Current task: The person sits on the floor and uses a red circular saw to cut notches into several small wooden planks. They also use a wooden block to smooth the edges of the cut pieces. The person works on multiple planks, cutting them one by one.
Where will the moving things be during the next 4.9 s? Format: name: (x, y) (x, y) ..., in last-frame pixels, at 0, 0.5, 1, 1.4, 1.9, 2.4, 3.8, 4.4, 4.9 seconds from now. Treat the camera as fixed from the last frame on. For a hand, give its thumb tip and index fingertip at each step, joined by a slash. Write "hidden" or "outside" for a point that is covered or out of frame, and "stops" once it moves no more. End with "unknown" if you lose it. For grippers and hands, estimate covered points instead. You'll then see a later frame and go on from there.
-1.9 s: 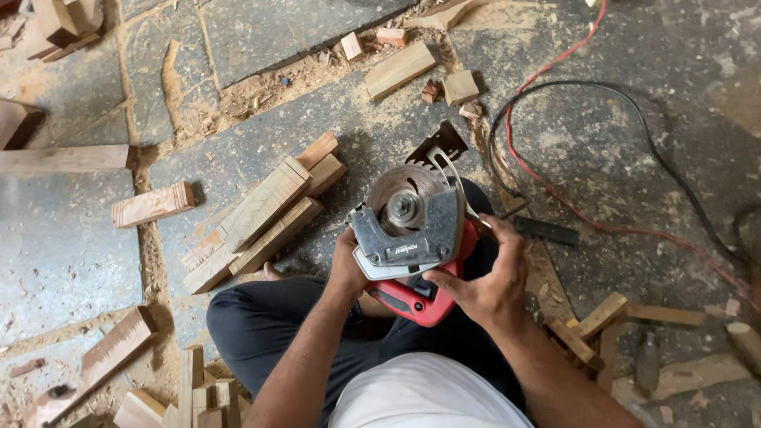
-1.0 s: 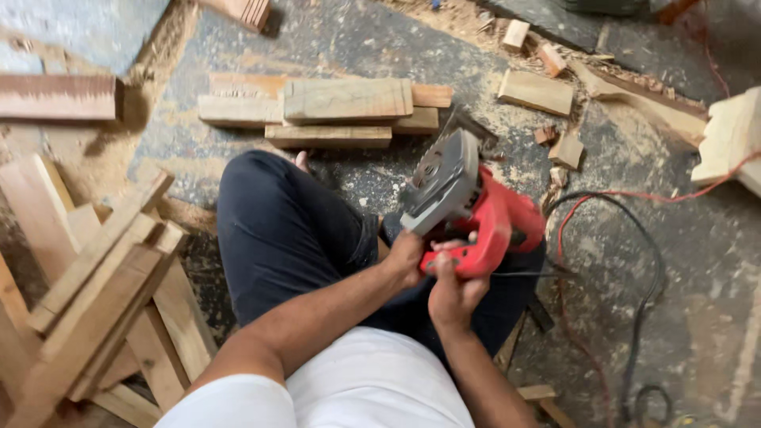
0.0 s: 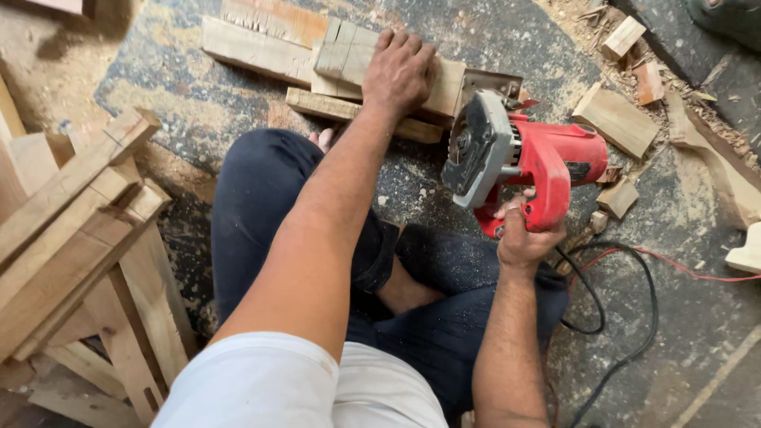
red circular saw: (521, 160) (519, 162) (518, 156) (518, 153) (522, 146) (525, 132) (591, 178) (547, 154) (489, 132)
short pale plank with grooves: (390, 69) (393, 69) (395, 67) (397, 67) (396, 67) (399, 66) outside (355, 51) (351, 56)
left hand: (433, 58)/(428, 46) (435, 61)/(430, 53) (431, 63)/(433, 50) (436, 63)/(433, 53) (440, 60)/(435, 52) (442, 63)/(436, 57) (408, 10)/outside (353, 55)/(351, 77) (385, 37)/(375, 28)
right hand: (515, 203)/(527, 191) (508, 207)/(517, 200) (509, 202)/(519, 196) (511, 203)/(518, 196) (515, 194)/(524, 188) (518, 182)/(527, 174) (572, 202)/(594, 194) (530, 200)/(552, 182) (488, 180)/(502, 161)

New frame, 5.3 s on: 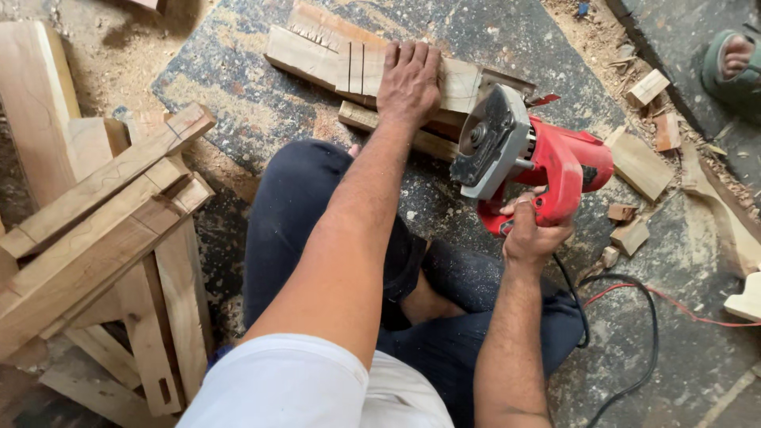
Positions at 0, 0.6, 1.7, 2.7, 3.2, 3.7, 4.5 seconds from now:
red circular saw: (527, 152) (528, 146) (540, 115) (550, 170) (542, 138) (570, 43) (546, 148)
right hand: (525, 199)/(536, 190) (524, 194)/(535, 185) (540, 157)/(555, 149) (542, 212)/(562, 197) (531, 181)/(537, 174) (563, 78)/(580, 64) (534, 191)/(543, 187)

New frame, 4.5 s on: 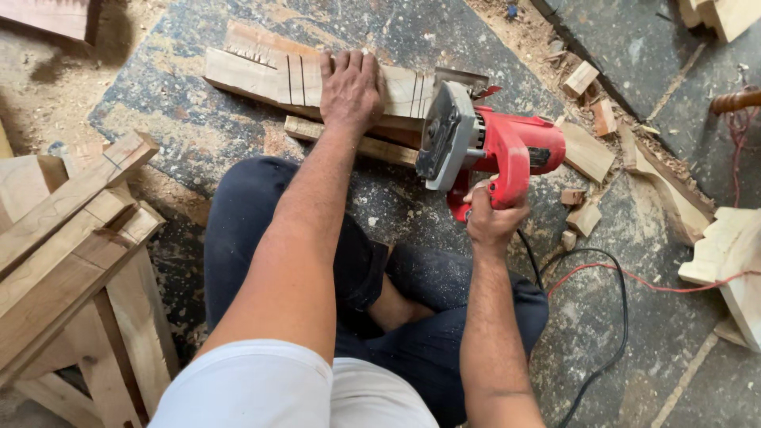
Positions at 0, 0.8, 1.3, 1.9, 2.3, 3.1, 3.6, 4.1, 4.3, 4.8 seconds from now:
red circular saw: (487, 143) (506, 94) (530, 193) (543, 198) (549, 203) (578, 222) stops
short pale plank with grooves: (356, 87) (362, 92) (349, 70) (387, 28) (349, 116) (357, 163) (379, 221) (366, 217) (356, 218) (357, 223)
left hand: (379, 72)/(367, 64) (378, 77)/(369, 69) (375, 94)/(368, 34) (379, 78)/outside (361, 116)/(345, 82) (352, 147)/(325, 118) (348, 216)/(291, 143) (317, 205)/(283, 148) (307, 203)/(286, 151) (303, 203)/(295, 149)
right hand: (483, 185)/(490, 180) (516, 129)/(535, 110) (537, 211)/(545, 208) (581, 210)/(578, 205) (602, 217)/(598, 204) (417, 263)/(445, 252) (415, 272)/(431, 249) (418, 271)/(440, 256) (417, 278)/(441, 264) (419, 289)/(445, 274)

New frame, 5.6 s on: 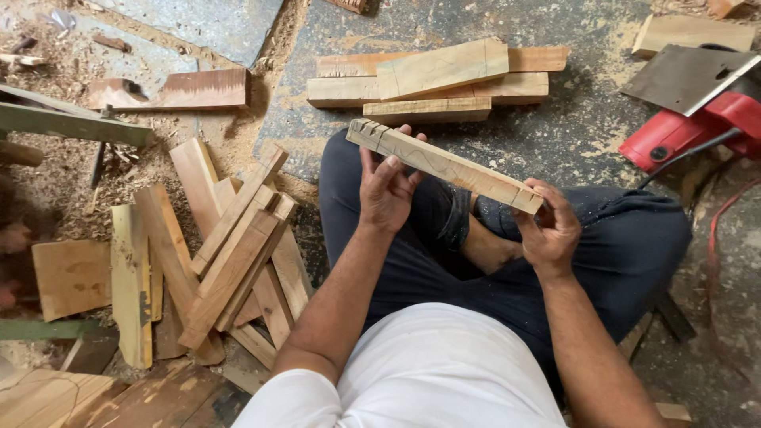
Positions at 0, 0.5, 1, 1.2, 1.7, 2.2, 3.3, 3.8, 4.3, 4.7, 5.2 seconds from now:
red circular saw: (696, 109) (696, 109) (696, 109) (696, 109) (696, 109) (696, 109) (696, 109) (696, 109) (696, 109) (706, 121) (707, 122)
short pale plank with grooves: (445, 165) (484, 152) (495, 152) (490, 161) (431, 71) (427, 82) (423, 74) (419, 77) stops
left hand: (395, 160)/(370, 125) (419, 140)/(405, 109) (463, 201)/(497, 144) (466, 189)/(512, 131) (428, 106)/(435, 48) (424, 112)/(432, 59) (441, 107)/(439, 52) (431, 109)/(435, 53) (424, 108)/(433, 54) (428, 105)/(433, 53) (433, 69)/(424, 52)
right hand: (514, 210)/(533, 190) (524, 198)/(555, 170) (545, 180)/(565, 161) (548, 176)/(568, 157) (683, 189)/(698, 178) (658, 184)/(662, 175) (754, 217)/(756, 209) outside (753, 199)/(753, 194) outside outside

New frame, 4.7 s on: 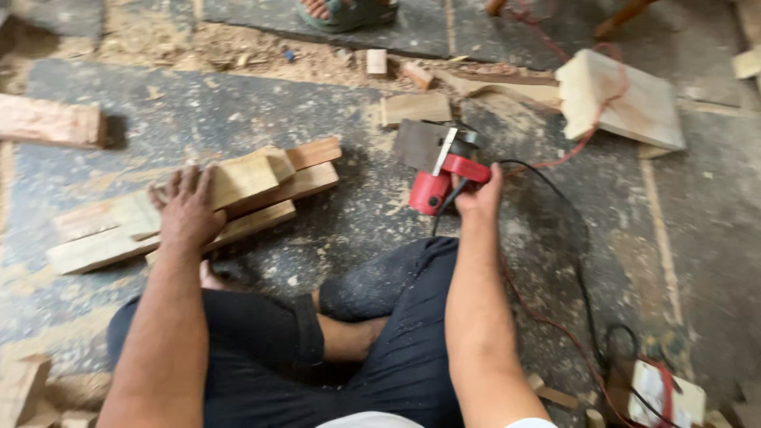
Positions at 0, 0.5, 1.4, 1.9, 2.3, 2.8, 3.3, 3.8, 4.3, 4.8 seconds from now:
short pale plank with grooves: (200, 193) (198, 197) (181, 195) (257, 262) (124, 157) (24, 129) stops
short tan wooden plank: (234, 229) (234, 229) (234, 229) (234, 229) (234, 229) (234, 229) (234, 229) (228, 223) (209, 178) (201, 188)
left hand: (230, 213)/(211, 164) (217, 180)/(200, 165) (257, 199)/(221, 172) (254, 233)/(264, 226) (126, 168)/(147, 160) (141, 198)/(134, 191) (247, 213)/(237, 193) (230, 213)/(238, 204) (200, 169)/(216, 151) (212, 162)/(198, 153)
right hand: (502, 159)/(481, 157) (506, 159)/(487, 151) (384, 233)/(410, 196) (366, 236)/(336, 244) (247, 139)/(238, 145) (105, 132)/(122, 121) (320, 298)/(317, 284) (303, 303)/(298, 284) (416, 232)/(398, 225) (501, 162)/(482, 156)

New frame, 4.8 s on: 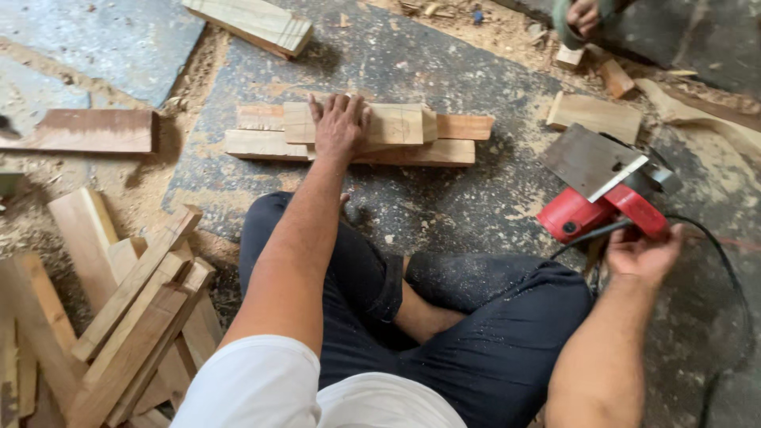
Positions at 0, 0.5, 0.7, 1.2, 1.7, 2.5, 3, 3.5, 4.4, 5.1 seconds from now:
red circular saw: (606, 187) (589, 197) (571, 184) (540, 179) (484, 175) (482, 154) (486, 147) (480, 145) (481, 125) (475, 67)
left hand: (369, 103)/(360, 90) (376, 101)/(369, 104) (383, 97)/(376, 98) (390, 97)/(383, 97) stops
right hand: (685, 219)/(659, 202) (638, 221)/(625, 205) (614, 203)/(609, 197) (563, 196)/(575, 177) (489, 212)/(491, 202) (491, 193)/(496, 189) (493, 187)/(497, 183) (489, 185)/(491, 180) (488, 158)/(493, 154) (475, 92)/(485, 81)

